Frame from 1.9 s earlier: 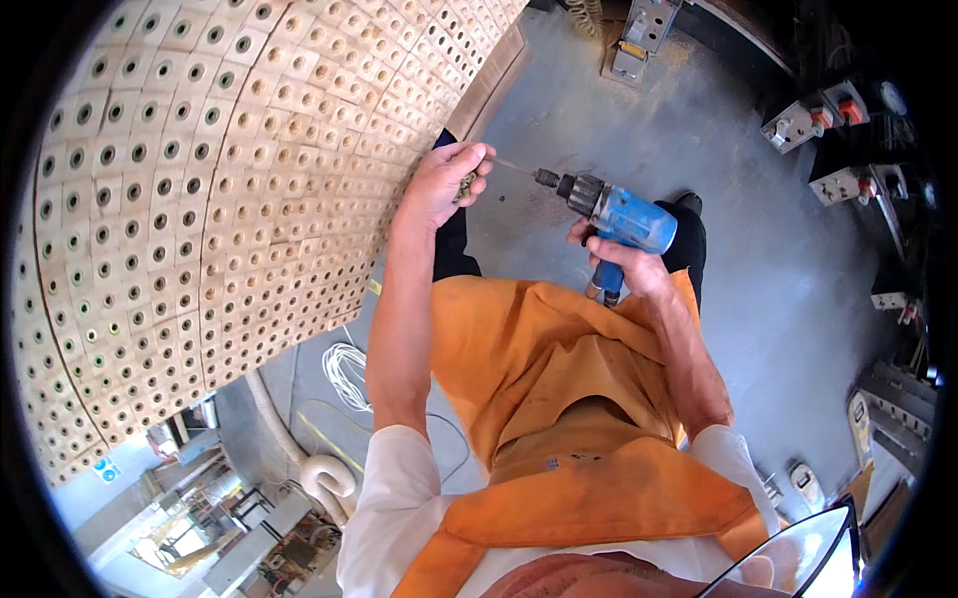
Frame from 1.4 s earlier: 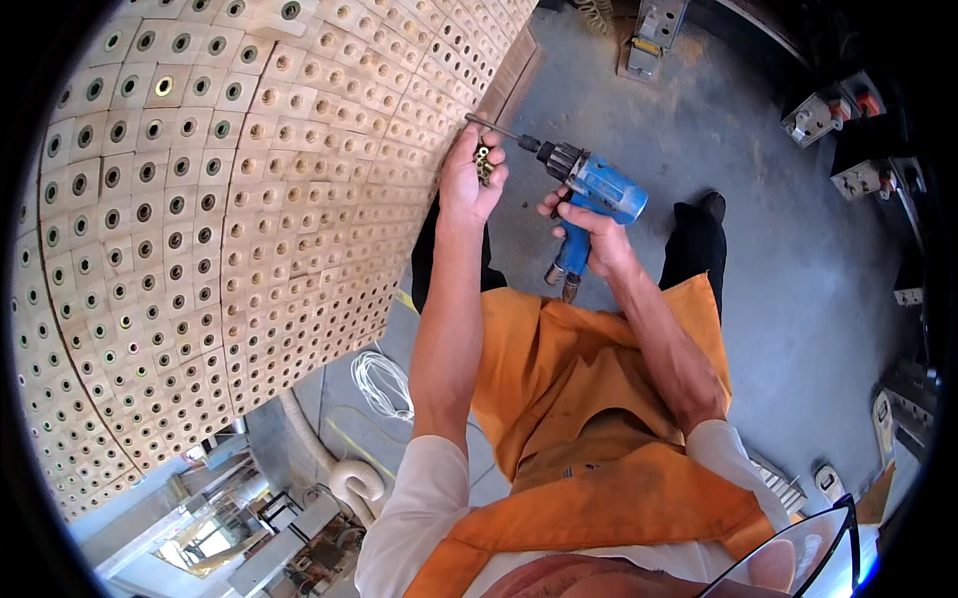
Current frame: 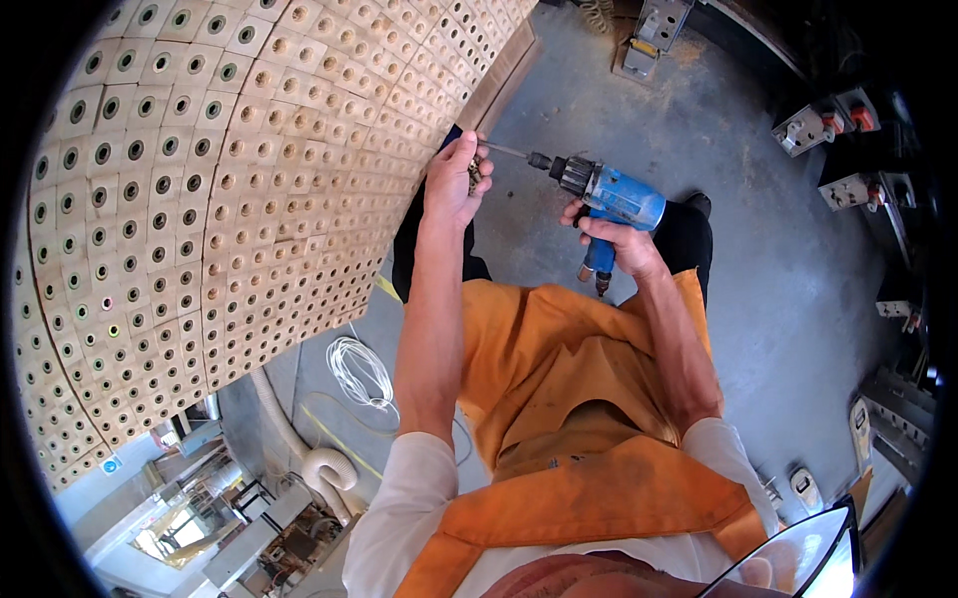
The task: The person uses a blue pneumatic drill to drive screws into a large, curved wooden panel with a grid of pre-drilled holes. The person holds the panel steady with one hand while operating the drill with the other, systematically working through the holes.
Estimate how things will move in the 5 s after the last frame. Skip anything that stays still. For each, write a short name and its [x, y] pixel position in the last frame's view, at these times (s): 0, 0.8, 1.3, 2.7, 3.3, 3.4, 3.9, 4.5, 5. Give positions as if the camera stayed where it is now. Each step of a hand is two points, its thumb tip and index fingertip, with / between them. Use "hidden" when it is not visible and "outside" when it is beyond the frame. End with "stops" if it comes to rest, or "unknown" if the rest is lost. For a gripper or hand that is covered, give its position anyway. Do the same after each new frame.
blue pneumatic drill: [611, 194] [582, 170] [607, 192] [580, 189] [572, 182] [572, 182] [576, 180] [604, 204] [596, 198]
handful of brass screw inserts: [474, 173] [464, 172] [461, 174] [466, 168] [457, 182] [461, 183] [461, 181] [473, 170] [478, 164]
left hand: [469, 132]/[481, 137] [455, 136]/[471, 135] [456, 139]/[466, 133] [452, 129]/[468, 122] [446, 149]/[462, 145] [447, 148]/[465, 146] [440, 143]/[457, 141] [461, 130]/[481, 137] [463, 124]/[482, 124]
right hand: [584, 221]/[576, 203] [550, 194]/[545, 179] [575, 218]/[569, 199] [549, 214]/[546, 200] [541, 209]/[539, 194] [542, 208]/[539, 193] [550, 208]/[545, 192] [573, 229]/[569, 210] [563, 219]/[559, 203]

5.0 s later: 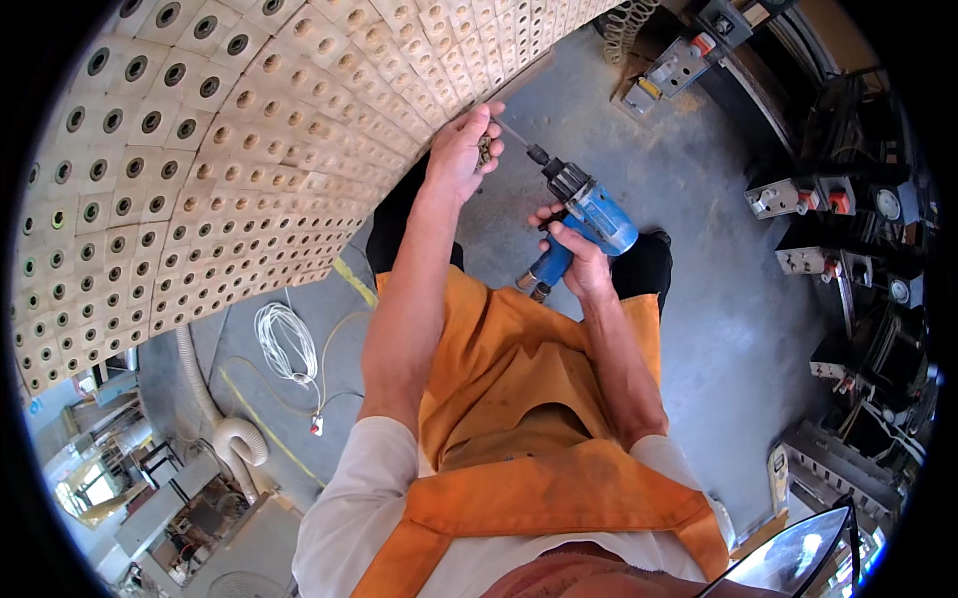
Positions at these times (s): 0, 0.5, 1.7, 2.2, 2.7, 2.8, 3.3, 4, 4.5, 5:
blue pneumatic drill: [591, 211] [579, 193] [581, 193] [582, 190] [571, 189] [579, 202] [605, 217] [575, 183] [578, 183] [610, 210]
handful of brass screw inserts: [485, 149] [473, 150] [467, 168] [461, 176] [466, 165] [458, 154] [485, 150] [470, 158] [471, 155] [478, 149]
left hand: [483, 107]/[499, 112] [467, 109]/[485, 110] [463, 134]/[480, 135] [459, 143]/[474, 141] [464, 130]/[477, 130] [460, 121]/[474, 122] [492, 110]/[504, 117] [475, 124]/[490, 124] [471, 116]/[490, 117] [478, 102]/[488, 116]
right hand: [555, 223]/[554, 207] [543, 210]/[543, 193] [551, 207]/[548, 194] [545, 207]/[543, 192] [540, 209]/[537, 193] [547, 219]/[543, 202] [573, 230]/[568, 209] [541, 198]/[537, 185] [546, 199]/[541, 179] [578, 226]/[571, 209]

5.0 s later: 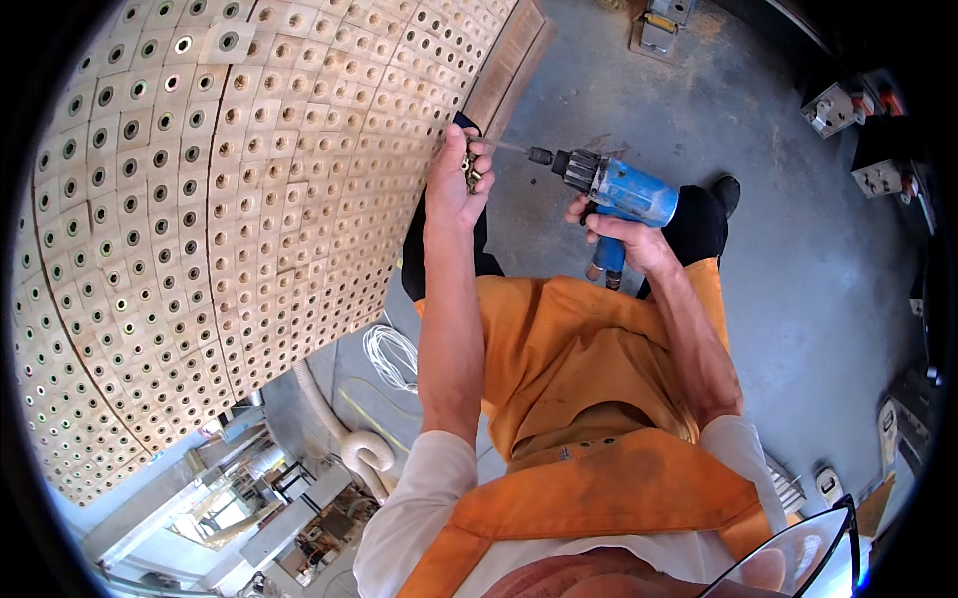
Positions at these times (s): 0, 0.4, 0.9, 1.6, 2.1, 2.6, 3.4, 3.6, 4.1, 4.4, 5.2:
blue pneumatic drill: [621, 190] [632, 193] [591, 168] [584, 157] [630, 172] [615, 158] [601, 138] [628, 160] [610, 149] [612, 136] [601, 128]
handful of brass screw inserts: [470, 170] [483, 159] [472, 140] [469, 164] [475, 161] [481, 126] [483, 148] [467, 147] [476, 122] [475, 125] [489, 154]
left hand: [450, 127]/[469, 134] [467, 112]/[486, 120] [445, 104]/[465, 95] [454, 129]/[473, 121] [463, 115]/[482, 123] [460, 88]/[480, 82] [469, 113]/[480, 108] [455, 107]/[470, 105] [450, 87]/[470, 76] [454, 89]/[471, 79] [475, 120]/[495, 115]
right hand: [589, 218]/[580, 200] [596, 220]/[588, 200] [554, 196]/[550, 180] [549, 184]/[544, 165] [602, 203]/[592, 183] [574, 181]/[570, 163] [567, 167]/[559, 149] [593, 190]/[585, 169] [571, 176]/[566, 155] [571, 166]/[568, 147] [565, 160]/[560, 141]

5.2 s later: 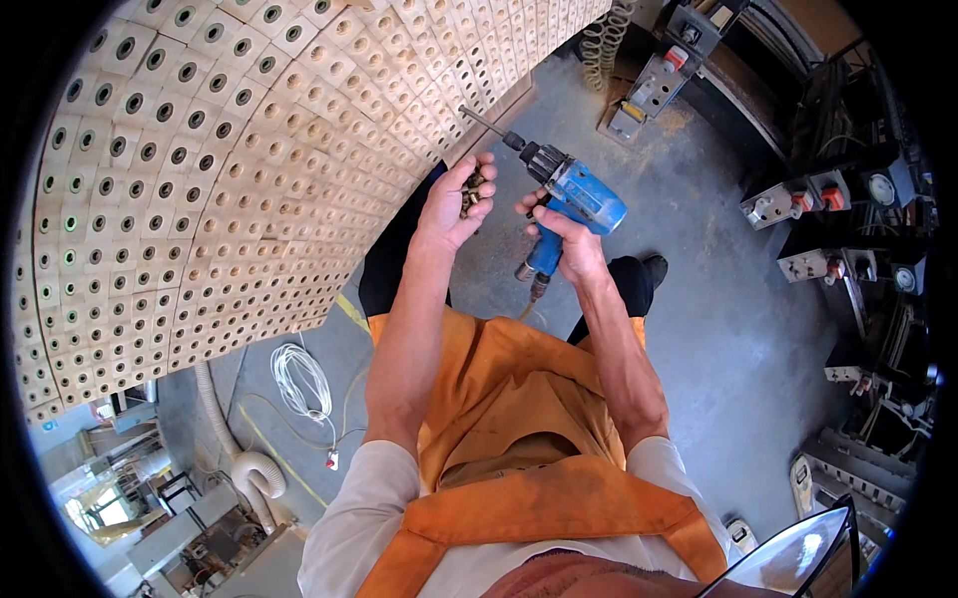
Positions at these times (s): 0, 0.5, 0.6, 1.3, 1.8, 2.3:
blue pneumatic drill: [578, 190] [582, 190] [586, 204] [610, 248] [598, 252] [573, 212]
left hand: [469, 156]/[487, 157] [455, 152]/[472, 153] [450, 149]/[465, 154] [462, 152]/[479, 163] [471, 154]/[488, 156] [455, 136]/[471, 130]
right hand: [540, 210]/[539, 194] [543, 209]/[541, 192] [548, 224]/[544, 206] [574, 268]/[570, 249] [560, 270]/[557, 249] [533, 229]/[533, 212]

